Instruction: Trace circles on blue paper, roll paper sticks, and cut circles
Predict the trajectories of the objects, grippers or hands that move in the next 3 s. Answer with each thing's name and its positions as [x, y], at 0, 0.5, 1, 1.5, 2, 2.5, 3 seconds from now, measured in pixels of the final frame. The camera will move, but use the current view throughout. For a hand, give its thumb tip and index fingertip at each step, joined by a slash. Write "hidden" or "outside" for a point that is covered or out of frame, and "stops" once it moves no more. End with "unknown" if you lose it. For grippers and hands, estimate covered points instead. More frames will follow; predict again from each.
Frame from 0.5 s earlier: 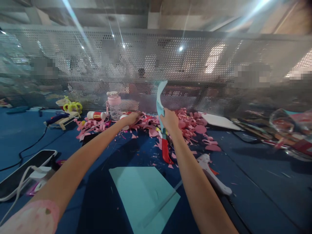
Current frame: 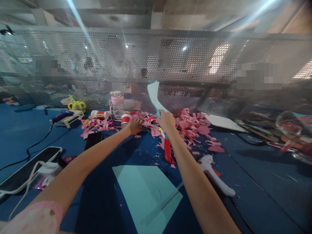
blue paper sheet with traced circles: [156, 101] [144, 113] [143, 117] stops
white hot glue gun: [212, 172] [212, 172] [212, 172] [205, 166] [195, 145] [155, 151] [154, 154]
left hand: [143, 128]/[143, 121] [142, 129]/[143, 128] [133, 148]/[129, 143] [133, 149]/[133, 143] [131, 147]/[132, 141] [133, 147]/[131, 141] [134, 148]/[131, 142]
right hand: [158, 117]/[159, 113] [144, 125]/[152, 117] [146, 140]/[148, 138] [196, 172]/[205, 163] [190, 151]/[198, 149] [147, 153]/[148, 158] [145, 157]/[148, 165]

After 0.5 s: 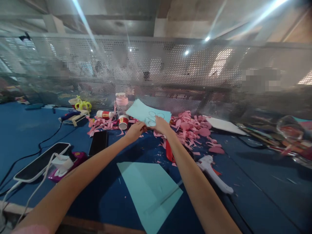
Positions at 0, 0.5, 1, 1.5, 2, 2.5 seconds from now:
white hot glue gun: [211, 171] [211, 171] [204, 165] [196, 146] [157, 149] [156, 152]
left hand: [145, 129]/[146, 128] [138, 146]/[134, 141] stops
right hand: [147, 126]/[154, 118] [149, 139]/[150, 138] [196, 171]/[205, 163] [191, 151]/[198, 149] [151, 151]/[151, 155] [148, 154]/[151, 162]

